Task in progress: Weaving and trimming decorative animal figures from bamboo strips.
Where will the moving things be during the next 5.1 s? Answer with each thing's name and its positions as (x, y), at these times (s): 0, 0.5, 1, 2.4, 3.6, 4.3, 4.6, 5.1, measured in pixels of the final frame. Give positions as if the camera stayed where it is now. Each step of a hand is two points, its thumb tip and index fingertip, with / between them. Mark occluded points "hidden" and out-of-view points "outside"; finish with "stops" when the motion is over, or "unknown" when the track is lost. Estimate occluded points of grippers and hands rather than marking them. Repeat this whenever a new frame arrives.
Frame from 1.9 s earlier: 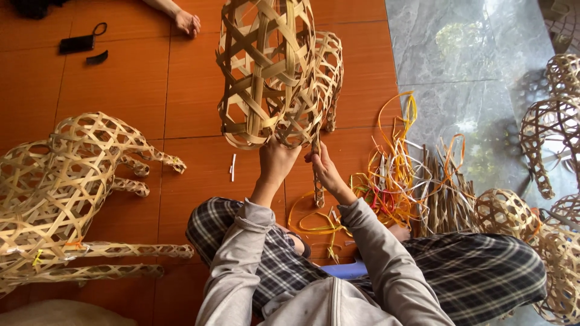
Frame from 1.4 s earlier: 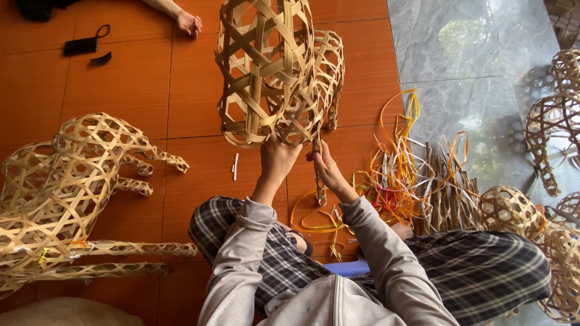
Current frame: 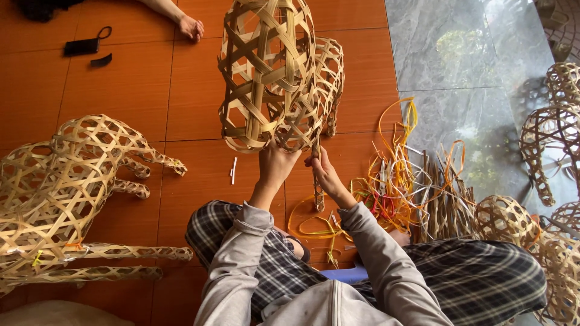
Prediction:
woven bamboo horse figure: (300, 91) (299, 89) (300, 89) (300, 91) (303, 96) (294, 97) (299, 105) (326, 133)
left hand: (300, 144)/(287, 137) (299, 144)/(281, 132) (300, 144)/(278, 126) (300, 143)/(280, 130) (300, 142)/(279, 130) (293, 143)/(272, 121) (287, 138)/(280, 125) (295, 153)/(305, 154)
right hand: (314, 158)/(312, 144) (313, 158)/(311, 143) (314, 157)/(312, 143) (313, 159)/(311, 145) (314, 160)/(312, 144) (314, 158)/(312, 151) (309, 167)/(311, 166) (313, 170)/(317, 165)

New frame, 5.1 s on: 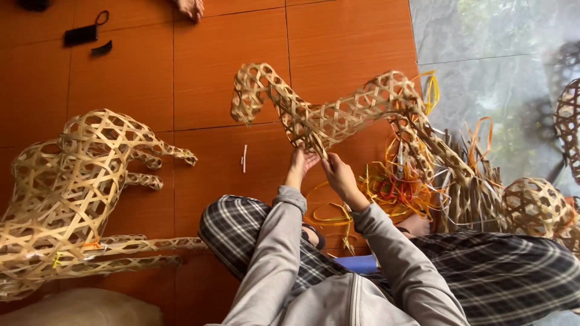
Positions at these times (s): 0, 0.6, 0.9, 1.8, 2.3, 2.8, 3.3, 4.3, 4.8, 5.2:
woven bamboo horse figure: (335, 118) (335, 121) (330, 110) (334, 121) (333, 127) (325, 126) stops
orange plastic ribbon: hidden hidden hidden hidden (358, 190) (353, 161) (375, 159) (331, 164) (329, 154) (335, 168)
left hand: (303, 139)/(313, 140) (306, 146)/(310, 148) (303, 136)/(308, 144) (319, 143)/(307, 146) (311, 143)/(302, 142) (356, 154)/(362, 151) (352, 163)/(356, 168) (248, 136)/(255, 134) (304, 146)/(307, 146) (334, 166)/(336, 167)
right hand: (322, 158)/(326, 153) (322, 163)/(324, 156) (321, 161)/(323, 151) (361, 177)/(365, 170) (351, 197)/(354, 198) (350, 160)/(347, 168) (399, 166)/(392, 166) (457, 181)/(462, 183) (399, 170)/(406, 148) (337, 168)/(338, 161)

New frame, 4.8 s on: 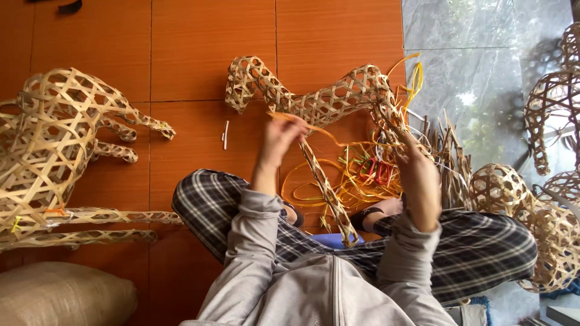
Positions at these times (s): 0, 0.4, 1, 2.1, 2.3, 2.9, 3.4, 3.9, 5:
woven bamboo horse figure: (324, 103) (324, 103) (325, 94) (341, 113) (340, 116) (342, 119) (346, 115) stops
orange plastic ribbon: (326, 135) (330, 151) (309, 130) (313, 138) (307, 139) (310, 138) (315, 138) stops
left hand: (301, 125)/(304, 125) (330, 148)/(332, 149) (298, 144)/(296, 134) (306, 140)/(306, 140) (295, 133)/(290, 144) (316, 140)/(316, 138) (318, 137)/(316, 136) (318, 138)/(316, 136) (313, 128)/(314, 136)
right hand: (395, 156)/(405, 133) (333, 151)/(334, 143) (318, 126)/(321, 127) (314, 142)/(312, 140) (315, 143)/(314, 141) (312, 136)/(314, 139) (319, 134)/(320, 133) (317, 136)/(317, 131) (322, 129)/(319, 133)

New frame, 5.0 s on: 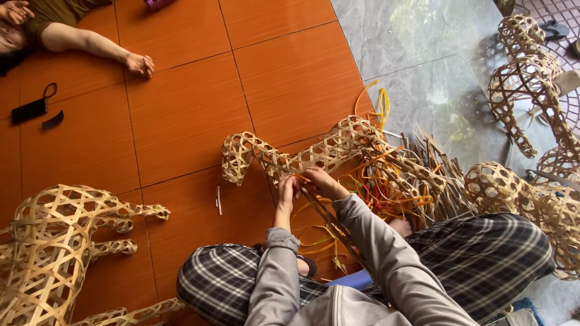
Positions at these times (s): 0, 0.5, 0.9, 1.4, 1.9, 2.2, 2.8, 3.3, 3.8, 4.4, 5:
woven bamboo horse figure: (315, 157) (320, 154) (315, 150) (306, 148) (304, 149) (307, 142) (317, 141) (313, 151) (312, 157) (298, 150) (306, 152)
orange plastic ribbon: (300, 181) (298, 173) (296, 175) (283, 171) (287, 171) (289, 169) (291, 171) (295, 166) (296, 163) (289, 154) (291, 156)
red-handled scissors: hidden hidden hidden hidden hidden hidden hidden (369, 177) (368, 186) (331, 193) (321, 192)
left hand: (293, 174)/(296, 182) (295, 171)/(296, 176) (299, 176)/(298, 173) (297, 172)/(295, 170) (292, 173)/(286, 162) (287, 171)/(284, 167) (294, 175)/(297, 175) (302, 178)/(297, 186) (297, 174)/(296, 181) (330, 182)/(331, 183) (318, 173)/(322, 178)
right hand: (300, 174)/(299, 178) (298, 178)/(300, 176) (298, 174)/(299, 176) (289, 175)/(280, 165) (289, 179)/(290, 175) (290, 169)/(292, 171) (293, 157)/(287, 143) (365, 188)/(367, 189) (359, 193)/(379, 181) (352, 210)/(344, 179) (340, 211)/(334, 187)

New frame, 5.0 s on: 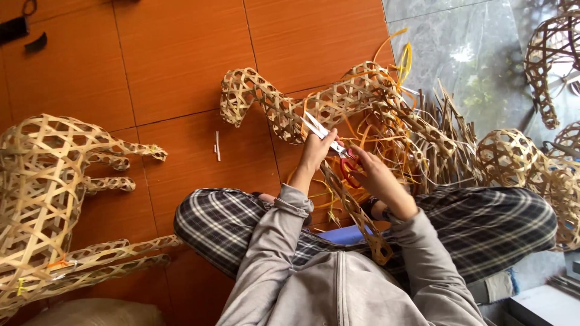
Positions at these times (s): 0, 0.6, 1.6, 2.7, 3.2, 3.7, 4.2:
woven bamboo horse figure: (324, 105) (312, 103) (327, 95) (333, 102) (331, 103) (332, 100) (339, 95)
orange plastic ribbon: (307, 109) (295, 113) (314, 96) (318, 99) (330, 99) (332, 85) (343, 50)
red-handled scissors: (339, 149) (427, 157) (340, 143) (362, 156) (361, 152) (361, 150) (363, 161)
left hand: (335, 130)/(338, 136) (330, 132)/(332, 130) (313, 110)/(309, 112) (308, 112)/(307, 112) (308, 117)/(304, 103) (312, 113)/(300, 97) (329, 70)/(316, 40)
right hand: (354, 172)/(352, 146) (429, 190)/(428, 151) (338, 153)/(347, 148) (368, 164)/(369, 160) (429, 125)/(436, 107) (361, 162)/(365, 155) (361, 164)/(361, 159)

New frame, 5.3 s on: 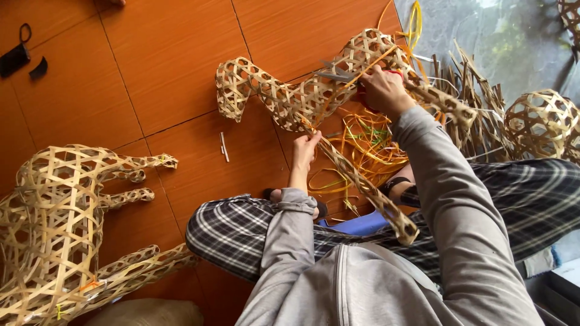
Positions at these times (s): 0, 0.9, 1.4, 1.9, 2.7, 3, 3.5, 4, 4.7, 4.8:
woven bamboo horse figure: (322, 91) (319, 92) (319, 91) (325, 93) (314, 96) (314, 96) (316, 98) (301, 54) (298, 63) (288, 72)
orange plastic ribbon: (344, 88) (340, 86) (338, 92) (329, 94) (320, 105) (318, 107) (407, 91) (496, 74) (284, 122) (280, 118)
red-handled scissors: (353, 80) (350, 83) (356, 83) (355, 165) (346, 196) (325, 197) stops
left hand: (320, 132)/(317, 143) (315, 131)/(313, 143) (315, 130)/(312, 144) (306, 126)/(306, 115) (326, 134)/(331, 128) (331, 141)/(336, 133) (270, 113)/(262, 112) (244, 80)/(242, 80) (255, 99)/(243, 95) (253, 97)/(241, 92)
right hand: (356, 96)/(362, 80) (350, 90)/(355, 85) (354, 95)/(359, 97) (361, 170)/(357, 154) (339, 162)/(331, 146) (334, 140)/(333, 132) unknown

